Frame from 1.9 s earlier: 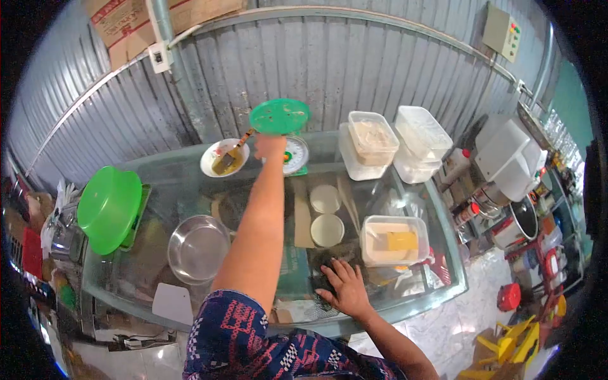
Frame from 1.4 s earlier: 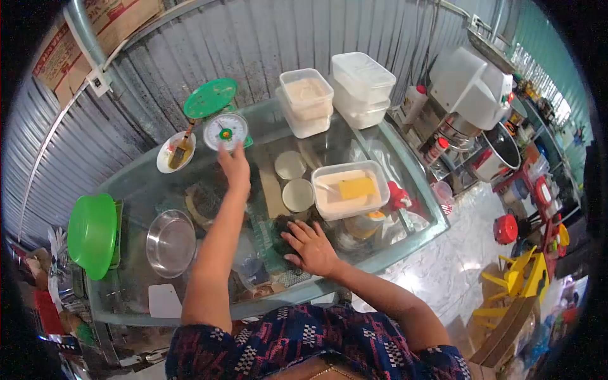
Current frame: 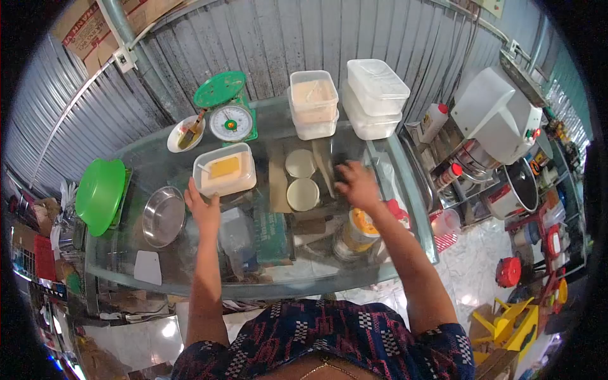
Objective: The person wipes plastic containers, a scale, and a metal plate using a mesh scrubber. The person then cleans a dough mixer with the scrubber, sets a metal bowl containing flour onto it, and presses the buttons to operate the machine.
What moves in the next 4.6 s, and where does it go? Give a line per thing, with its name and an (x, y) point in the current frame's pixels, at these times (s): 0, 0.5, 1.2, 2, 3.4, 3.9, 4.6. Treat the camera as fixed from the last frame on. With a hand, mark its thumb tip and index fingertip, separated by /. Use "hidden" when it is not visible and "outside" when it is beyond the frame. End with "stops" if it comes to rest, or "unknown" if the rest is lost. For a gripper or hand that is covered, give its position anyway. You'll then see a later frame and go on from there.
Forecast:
dark mesh scrubber: (344, 169) (401, 185) (402, 185) (397, 194) (336, 169) (360, 174) (394, 180)
plastic container of beige powder: (313, 94) (313, 93) (310, 94) (310, 202) (311, 202) (318, 203) (282, 200)
left hand: (216, 196)/(196, 179) (304, 104)/(296, 107) (301, 98)/(301, 101) (283, 215)/(286, 209) (280, 208)/(286, 206) (281, 218)/(293, 207) (259, 218)/(263, 212)
right hand: (339, 185)/(342, 167) (392, 198)/(402, 182) (392, 198)/(402, 183) (393, 197)/(398, 193) (338, 166)/(329, 168) (342, 187)/(325, 180) (388, 188)/(396, 177)

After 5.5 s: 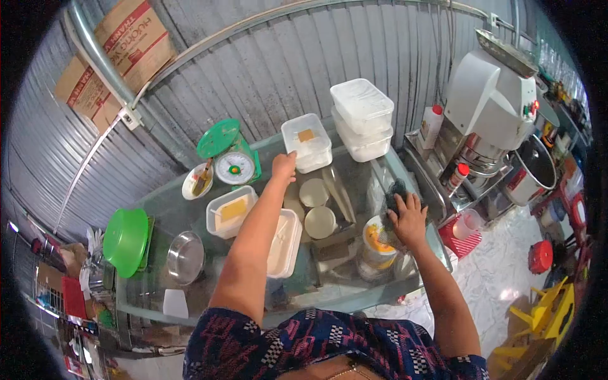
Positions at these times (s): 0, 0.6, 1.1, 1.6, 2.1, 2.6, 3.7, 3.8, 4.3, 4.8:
dark mesh scrubber: (396, 197) (397, 196) (401, 204) (322, 270) (343, 239) (360, 206) (387, 254) (389, 250) (385, 256) (401, 249)
plastic container with brown label: (307, 142) (320, 159) (349, 215) (356, 238) (351, 262) (353, 253) (350, 245) (350, 245) (339, 237) (370, 262)
left hand: (300, 154)/(296, 157) (311, 174)/(309, 182) (328, 237)/(321, 241) (312, 266)/(315, 258) (315, 265)/(317, 257) (316, 265)/(317, 251) (328, 251)/(331, 245) (332, 249)/(339, 245) (326, 247)/(339, 237) (340, 262)/(357, 257)
right hand: (392, 212)/(401, 195) (393, 212)/(401, 195) (400, 217)/(403, 208) (328, 291)/(315, 267) (336, 250)/(334, 224) (350, 205)/(354, 203) (386, 252)/(384, 244) (389, 248)/(386, 240) (385, 265)/(387, 239) (404, 215)/(385, 213)

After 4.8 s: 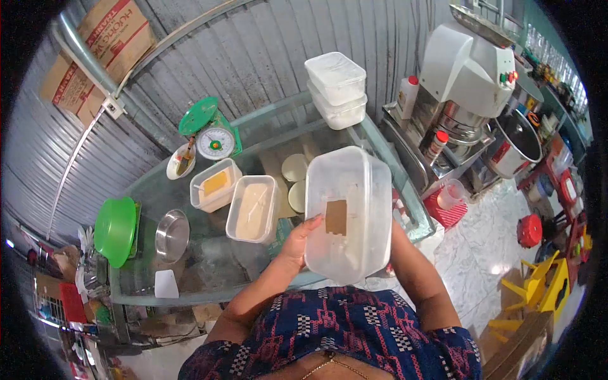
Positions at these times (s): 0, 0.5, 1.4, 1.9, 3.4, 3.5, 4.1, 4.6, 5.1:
dark mesh scrubber: (376, 200) (390, 195) (350, 193) (350, 191) (338, 197) (339, 197) (339, 195) (331, 153) (255, 235)
plastic container of beige powder: (253, 209) (253, 209) (253, 209) (253, 209) (245, 132) (249, 116) (254, 108) (238, 115) (238, 115)
plastic container with brown label: (346, 215) (339, 204) (267, 122) (266, 122) hidden hidden (254, 139) stops
left hand: (315, 215)/(333, 212) (316, 205)/(333, 203) (255, 120)/(254, 126) (243, 121)/(245, 126) (230, 143)/(244, 142) (235, 125)/(244, 125) (243, 112)/(248, 117) (212, 211)/(216, 210) (197, 195)/(202, 202)
right hand: (378, 170)/(359, 169) (394, 172)/(361, 167) (341, 219)/(349, 197) (340, 215)/(347, 194) (331, 219)/(339, 197) (331, 219)/(339, 198) (330, 218)/(338, 197) (321, 165)/(332, 150) (263, 252)/(256, 231)

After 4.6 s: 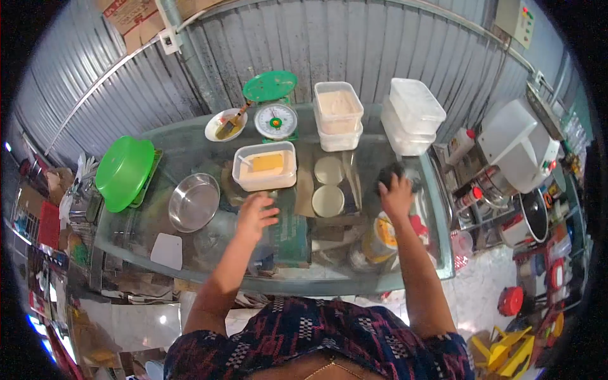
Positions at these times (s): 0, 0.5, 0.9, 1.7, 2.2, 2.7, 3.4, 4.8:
dark mesh scrubber: (394, 177) (304, 235) (395, 190) (399, 192) (400, 192) (399, 192) (384, 175) (298, 187)
plastic container with yellow label: (265, 165) (264, 166) (264, 169) (291, 141) (333, 85) (346, 84) stops
left hand: (264, 195)/(263, 193) (244, 170)/(242, 177) (239, 176)/(241, 174) (260, 158)/(273, 156) (341, 86)/(326, 104) (348, 81)/(348, 93) (298, 160)/(290, 161) (165, 218)/(155, 210)
right hand: (382, 185)/(396, 174) (308, 254)/(306, 231) (381, 203)/(393, 189) (382, 204)/(395, 190) (384, 204)/(397, 192) (384, 204)/(398, 191) (373, 184)/(388, 173) (287, 206)/(291, 186)

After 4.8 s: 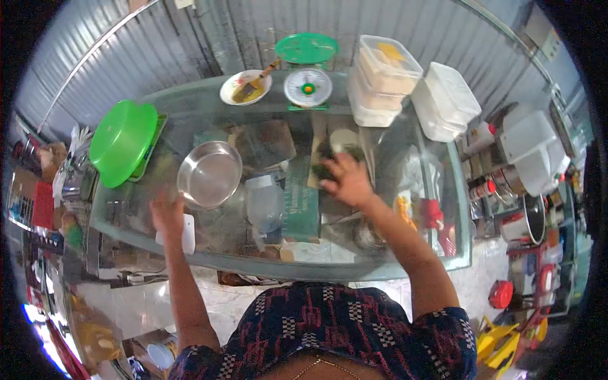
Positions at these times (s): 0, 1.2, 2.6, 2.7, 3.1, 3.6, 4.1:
dark mesh scrubber: (337, 163) (416, 196) (322, 164) (291, 156) (183, 134) (239, 161) (378, 248)
round metal plate: (209, 174) (303, 32) (306, 40) stops
left hand: (175, 195)/(162, 187) (285, 40)/(294, 48) (325, 209)/(328, 185) (312, 189)/(314, 168) (202, 142)/(197, 132) (264, 193)/(252, 171) (355, 265)/(352, 241)
right hand: (324, 184)/(328, 161) (401, 208)/(415, 193) (363, 199)/(368, 185) (364, 212)/(369, 195) (355, 229)/(363, 210) (357, 234)/(370, 213) (376, 266)/(384, 244)

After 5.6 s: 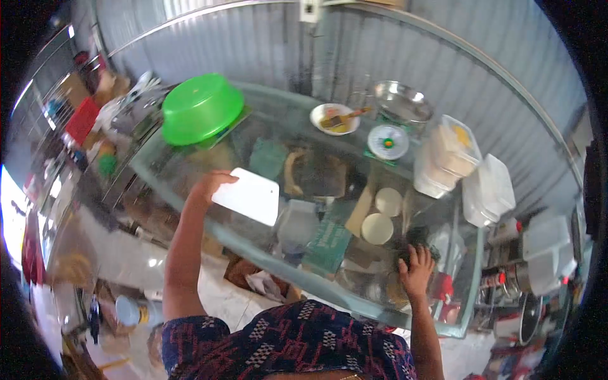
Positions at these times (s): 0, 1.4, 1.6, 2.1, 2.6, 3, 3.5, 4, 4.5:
dark mesh scrubber: (417, 244) (472, 271) (449, 251) (463, 286) (478, 285) (478, 284) (508, 275) (507, 285) (511, 268)
white flour-dusted plastic container: (495, 185) (495, 185) (495, 185) (495, 185) (496, 184) (498, 181) (471, 258) (473, 264) (474, 294)
white plastic dough scraper: (247, 196) (400, 104) stops
left hand: (236, 177)/(239, 175) (371, 207)/(375, 199) (407, 229)/(408, 222) (498, 212)/(488, 206) (502, 186)/(493, 187) (494, 184)/(491, 185) (470, 262)/(463, 268) (471, 277)/(469, 267) (478, 285)/(473, 284)
right hand: (402, 262)/(412, 246) (460, 269)/(471, 269) (435, 252)/(448, 247) (453, 300)/(460, 292) (469, 296)/(476, 290) (469, 297)/(476, 291) (500, 288)/(510, 276) (495, 298)/(509, 282) (515, 268)/(508, 257)

